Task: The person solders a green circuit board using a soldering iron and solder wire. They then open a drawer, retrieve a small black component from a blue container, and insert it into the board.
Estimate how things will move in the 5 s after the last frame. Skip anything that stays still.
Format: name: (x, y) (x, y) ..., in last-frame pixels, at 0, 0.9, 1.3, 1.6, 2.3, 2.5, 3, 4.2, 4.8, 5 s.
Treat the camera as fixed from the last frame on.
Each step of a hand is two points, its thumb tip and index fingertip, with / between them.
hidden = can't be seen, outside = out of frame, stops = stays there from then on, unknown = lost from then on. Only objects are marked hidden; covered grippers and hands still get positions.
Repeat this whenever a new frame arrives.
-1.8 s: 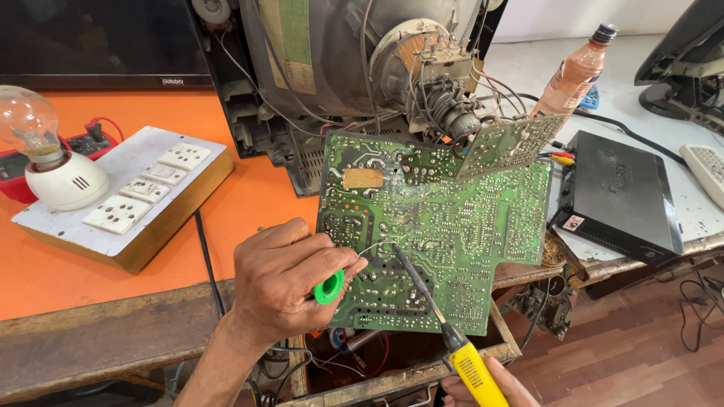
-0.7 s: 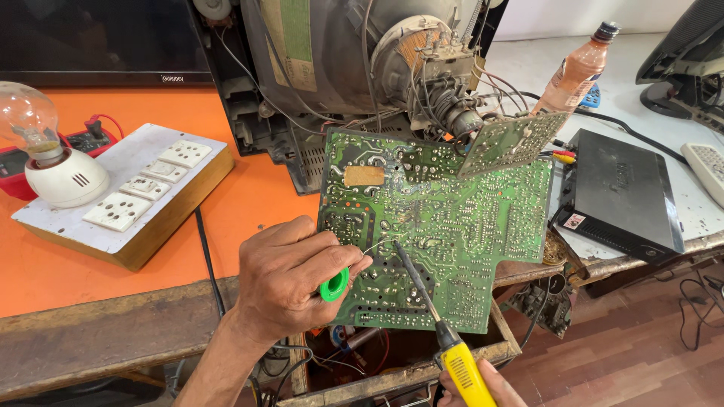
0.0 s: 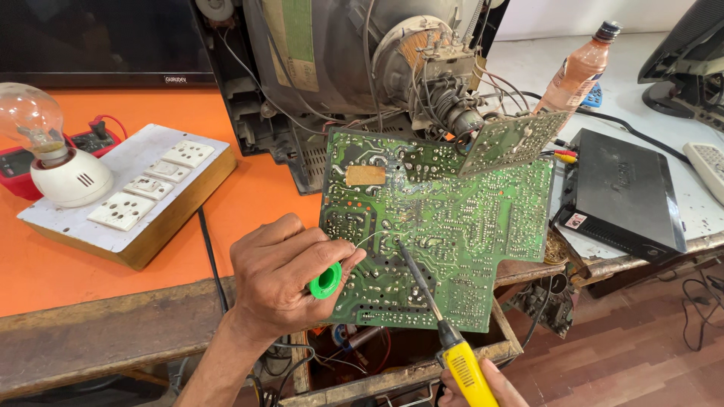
green solder wire spool: (325, 280) (321, 273) (327, 277) (331, 284) (345, 264) (353, 261) (367, 304) (337, 345) (335, 352) (329, 352)
yellow soldering iron: (460, 361) (451, 348) (453, 346) (442, 348) (458, 331) (467, 320) (467, 343) (434, 385) (418, 385) (413, 384)
left hand: (362, 254)/(349, 250) (352, 248)/(342, 246) (356, 254)/(345, 252) (358, 260)/(350, 259) (368, 243)/(362, 241) (376, 245)/(370, 243) (386, 285)/(381, 285) (356, 333)/(349, 336) (352, 342)/(344, 345) (348, 342)/(338, 345)
right hand: (486, 356)/(450, 357) (477, 342)/(444, 350) (474, 342)/(444, 346) (468, 345)/(438, 351) (480, 332)/(452, 337) (489, 345)/(477, 318) (489, 373)/(480, 342) outside/(456, 382) (443, 390)/(427, 401) (433, 395)/(422, 397)

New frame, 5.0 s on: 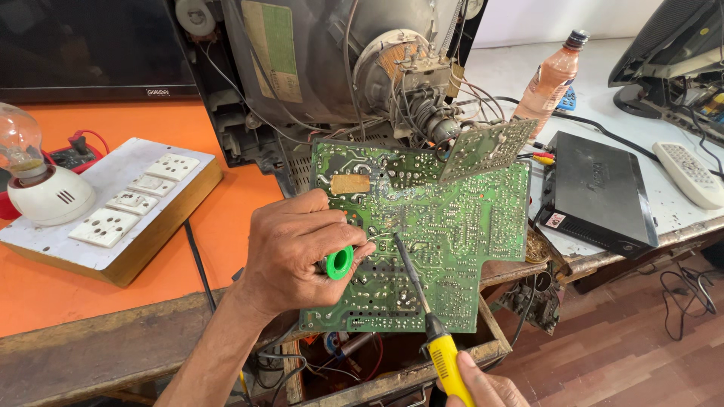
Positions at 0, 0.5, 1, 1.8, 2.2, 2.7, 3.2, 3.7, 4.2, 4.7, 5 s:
green solder wire spool: (338, 262) (341, 264) (352, 256) (338, 243) (324, 257) (322, 256) (323, 259) (325, 270) (315, 274) (292, 286) (290, 289)
yellow soldering iron: (442, 353) (436, 353) (438, 346) (442, 350) (444, 366) (445, 373) (441, 366) (439, 372) (429, 377) (439, 399) (434, 399)
left hand: (368, 247)/(354, 248) (370, 249)/(358, 250) (377, 243)/(367, 243) (373, 228)/(360, 227) (366, 236)/(347, 235) (366, 235)/(348, 234) (365, 239)/(348, 238) (367, 250)/(350, 250) (359, 253)/(342, 254) (347, 253)/(323, 255) (346, 251)/(324, 257)
right hand: (471, 363)/(455, 369) (462, 372)/(456, 354) (446, 377)/(460, 350) (456, 379)/(463, 356) (467, 399)/(470, 375) (463, 402)/(467, 377) (469, 380)/(448, 386) (472, 384)/(449, 385) (461, 393)/(442, 385) outside outside

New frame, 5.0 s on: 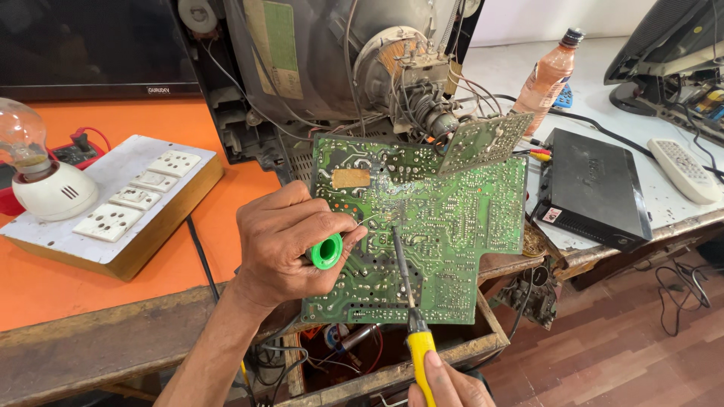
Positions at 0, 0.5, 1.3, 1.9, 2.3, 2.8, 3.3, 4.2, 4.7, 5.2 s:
green solder wire spool: (326, 251) (320, 258) (274, 230) (308, 227) (306, 226) (305, 228) (295, 230) (297, 234) (292, 152) (282, 162)
yellow soldering iron: (422, 348) (465, 370) (628, 358) (698, 284) (681, 275) (701, 293) (511, 381) (533, 380) (483, 361) (479, 371)
left hand: (360, 228)/(347, 231) (358, 229)/(344, 236) (321, 193)/(301, 210) (352, 191)/(330, 212) (349, 191)/(328, 211) (347, 196)/(325, 216) (337, 200)/(314, 222) (340, 209)/(317, 226) (338, 123)/(322, 128) (322, 144)/(315, 140)
right hand: (419, 380)/(441, 357) (485, 374)/(467, 368) (657, 371)/(631, 353) outside/(704, 274) (708, 273)/(687, 269) outside/(723, 291) (552, 406)/(539, 383) (570, 379)/(555, 367) (494, 350)/(502, 345) (479, 374)/(496, 363)

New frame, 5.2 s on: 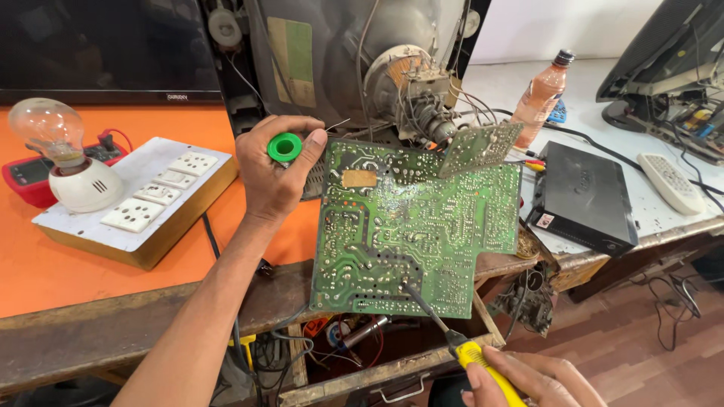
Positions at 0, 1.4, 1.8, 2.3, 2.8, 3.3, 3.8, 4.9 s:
yellow soldering iron: (472, 357) (468, 371) (473, 366) stops
left hand: (324, 132)/(317, 128) (331, 140)/(326, 143) (330, 139)/(325, 141) (332, 140)/(329, 142) stops
right hand: (472, 361)/(489, 349) (482, 373)/(490, 363) (488, 371)/(491, 364) (489, 374)/(493, 366) (485, 375)/(489, 366) (488, 378)/(493, 370) (492, 384)/(497, 376) (494, 383)/(501, 369)

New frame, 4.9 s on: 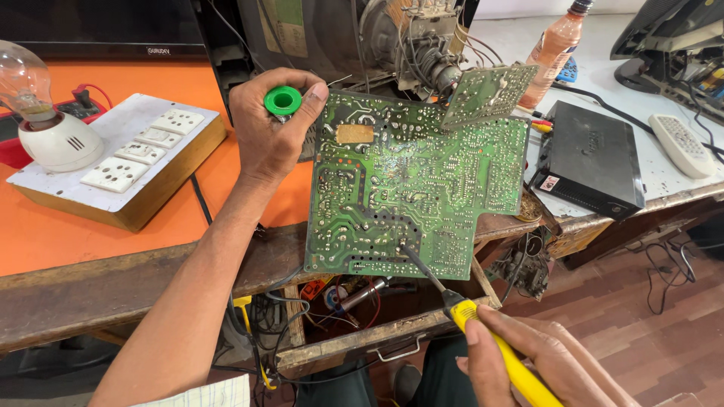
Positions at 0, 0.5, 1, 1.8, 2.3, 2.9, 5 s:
green solder wire spool: (283, 102) (284, 101) (285, 100) (285, 102) (288, 104) (288, 105) (264, 98)
yellow soldering iron: (467, 318) (467, 318) (465, 320) (459, 329) (462, 329) (467, 317) (441, 297)
left hand: (323, 87)/(321, 91) (324, 85)/(321, 91) (325, 86)/(322, 91) (326, 88)/(322, 93) (330, 90)/(326, 94) (325, 90)/(323, 89) (296, 85)/(270, 101)
right hand: (485, 330)/(492, 317) (483, 324)/(490, 306) (482, 338)/(489, 321) (455, 335)/(468, 319) (451, 330)/(452, 324) (455, 310)/(464, 297) (463, 303)/(464, 300)

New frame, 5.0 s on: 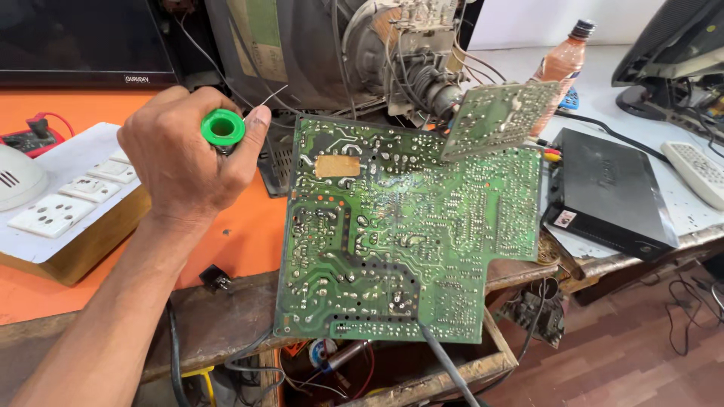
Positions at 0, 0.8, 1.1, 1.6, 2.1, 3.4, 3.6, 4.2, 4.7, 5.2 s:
green solder wire spool: (223, 129) (233, 127) (233, 128) (221, 155) (218, 194) stops
yellow soldering iron: (455, 375) outside outside outside (585, 315) (567, 321) stops
wooden drawer with metal handle: (390, 374) (390, 374) (390, 374) (390, 374) (390, 374) (383, 333) (373, 327) (367, 307) stops
wooden drawer holding blue containers and bags: hidden hidden hidden hidden hidden (371, 384) (371, 384) (371, 362) (380, 392) (379, 406)
left hand: (260, 113)/(228, 132) (266, 118)/(235, 134) (264, 120)/(232, 134) (257, 153)/(232, 151) (268, 193)/(222, 157) outside outside outside outside outside
right hand: (483, 381)/(483, 375) (513, 386)/(510, 382) (548, 383)/(541, 379) outside (614, 302)/(608, 303) (354, 342)/(387, 317) (382, 341)/(411, 318) (368, 399)/(358, 355) outside outside

